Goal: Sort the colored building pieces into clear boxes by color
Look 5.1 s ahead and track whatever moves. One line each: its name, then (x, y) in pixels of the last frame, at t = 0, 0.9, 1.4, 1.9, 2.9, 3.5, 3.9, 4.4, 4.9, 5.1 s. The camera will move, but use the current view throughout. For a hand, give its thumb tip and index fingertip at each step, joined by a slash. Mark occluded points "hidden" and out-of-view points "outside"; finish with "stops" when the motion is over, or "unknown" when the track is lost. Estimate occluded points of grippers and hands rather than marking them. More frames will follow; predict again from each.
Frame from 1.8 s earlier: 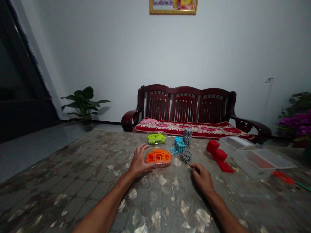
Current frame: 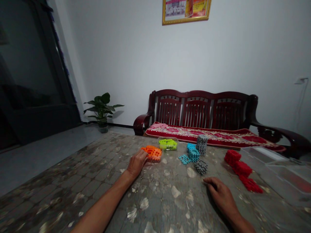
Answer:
clear box of orange pieces: (152, 153) (148, 141) (152, 142) stops
small clear plastic box: hidden hidden hidden hidden outside outside outside (206, 187) (202, 180) (202, 181)
clear plastic lid: hidden hidden hidden hidden outside outside outside (209, 184) (203, 176) (204, 178)
left hand: (146, 157)/(147, 159) (146, 146)/(146, 144) (147, 146)/(149, 145) (153, 150)/(155, 148) (179, 175)/(179, 169) (179, 175)/(179, 171) (178, 175)/(180, 171) (196, 199)/(191, 169) (194, 194)/(187, 169) (196, 195)/(188, 169)
right hand: (209, 184)/(203, 182) (207, 185)/(202, 185) (207, 186)/(202, 185) (208, 186)/(202, 184) (247, 181)/(236, 170) unknown

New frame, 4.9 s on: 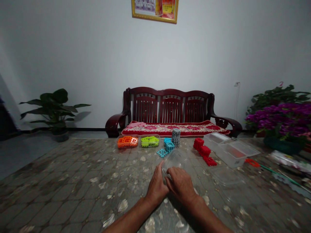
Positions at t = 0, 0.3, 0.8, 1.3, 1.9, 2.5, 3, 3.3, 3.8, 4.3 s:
small clear plastic box: (175, 168) (176, 168) (175, 168) (177, 171) (180, 178) (181, 183) (178, 176) (179, 180) (177, 178) (166, 172)
clear plastic lid: (176, 164) (177, 165) (176, 165) (178, 168) (181, 173) (184, 184) (180, 174) (183, 181) (184, 179) (220, 172)
left hand: (171, 181)/(164, 161) (172, 181)/(165, 161) (173, 181)/(164, 160) (173, 180)/(170, 164) (170, 176)/(167, 162) (173, 195)/(173, 160) (179, 191)/(170, 158) (178, 191)/(173, 162) (173, 190)/(172, 159) (159, 179)/(159, 161)
right hand: (169, 176)/(168, 177) (170, 177)/(168, 178) (167, 179)/(166, 180) (166, 178)/(165, 184) (185, 167)/(184, 159) (182, 171)/(177, 163) (178, 162)/(175, 158) (171, 166)/(173, 163) (182, 163)/(177, 158) (237, 163)/(231, 156)

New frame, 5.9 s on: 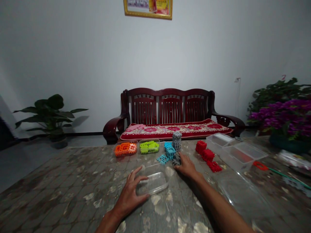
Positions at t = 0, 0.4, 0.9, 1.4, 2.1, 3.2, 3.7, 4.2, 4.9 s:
small clear plastic box: (152, 181) (152, 180) (152, 180) (152, 180) (149, 179) (149, 178) (149, 178) (149, 178) (146, 175)
short stack of gray pieces: (177, 160) (175, 160) (177, 159) (175, 164) (177, 164) (178, 163) (176, 162) (189, 159) (192, 159)
left hand: (142, 193)/(147, 180) (142, 194)/(147, 181) (143, 194)/(147, 181) (143, 194)/(148, 181) (140, 190)/(144, 179) (141, 189)/(145, 180) (141, 189)/(144, 180) (141, 189)/(144, 180) (139, 186)/(142, 177)
right hand: (176, 167)/(177, 152) (176, 165)/(176, 157) (175, 163)/(178, 160) (182, 162)/(180, 153) (166, 173)/(167, 169) (182, 166)/(181, 153) (178, 167)/(177, 155) (191, 163)/(191, 154) (174, 160)/(178, 149)

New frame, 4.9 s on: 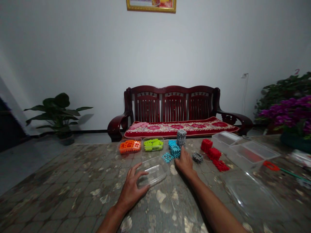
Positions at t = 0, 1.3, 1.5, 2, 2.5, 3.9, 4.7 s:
small clear plastic box: (151, 173) (147, 172) (146, 172) (145, 172) (146, 171) (157, 177) (158, 180)
stack of teal pieces: (175, 151) (183, 162) (183, 165) (178, 171) stops
teal perforated square piece: (168, 157) (168, 157) (168, 157) (164, 157) (167, 165) (179, 179) (179, 179)
teal piece with diamond hole: hidden hidden hidden hidden hidden (175, 161) (151, 184)
left hand: (144, 184)/(147, 175) (142, 182)/(143, 178) (140, 182)/(142, 171) (141, 178)/(142, 174) (140, 178)/(138, 181) (151, 190)/(150, 166) (151, 194)/(152, 167)
right hand: (178, 158)/(182, 147) (184, 167)/(189, 153) (185, 170)/(191, 155) (167, 166)/(164, 155) (166, 176)/(164, 166) (174, 166)/(172, 152) (181, 159)/(181, 151)

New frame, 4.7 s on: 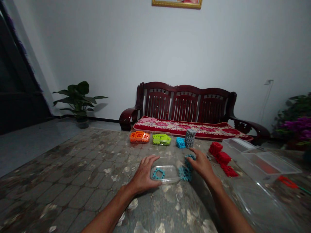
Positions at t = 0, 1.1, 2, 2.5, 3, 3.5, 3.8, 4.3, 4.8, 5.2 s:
teal piece with square hole: (190, 157) (169, 172) (169, 172) (169, 172) (169, 172) (169, 172) (169, 172) (169, 172) hidden hidden
solid teal square piece: hidden hidden (188, 156) (157, 172) stops
teal patterned square piece: hidden hidden hidden hidden (191, 158) (190, 155) (191, 158) (178, 158) (170, 171) (170, 171)
right hand: (188, 156)/(189, 149) (184, 166)/(176, 153) (189, 161)/(189, 149) (176, 163)/(173, 153) (192, 163)/(194, 154) (191, 159)/(193, 150) (194, 163)/(195, 153) (181, 165)/(178, 151) (192, 161)/(188, 153) (192, 165)/(192, 156)

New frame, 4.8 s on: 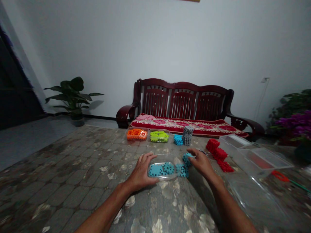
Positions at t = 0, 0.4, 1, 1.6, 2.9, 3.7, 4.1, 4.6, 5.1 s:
solid teal square piece: hidden (188, 156) (182, 154) (166, 167) hidden hidden hidden hidden hidden
solid teal square piece: hidden hidden hidden hidden hidden (188, 158) (189, 158) (166, 163) (163, 167)
right hand: (189, 157)/(186, 150) (189, 162)/(190, 153) (182, 160)/(181, 147) (187, 157)/(185, 149) (179, 169)/(172, 154) (191, 163)/(190, 154) (192, 163)/(192, 154) (174, 169)/(169, 153) (190, 163)/(189, 153)

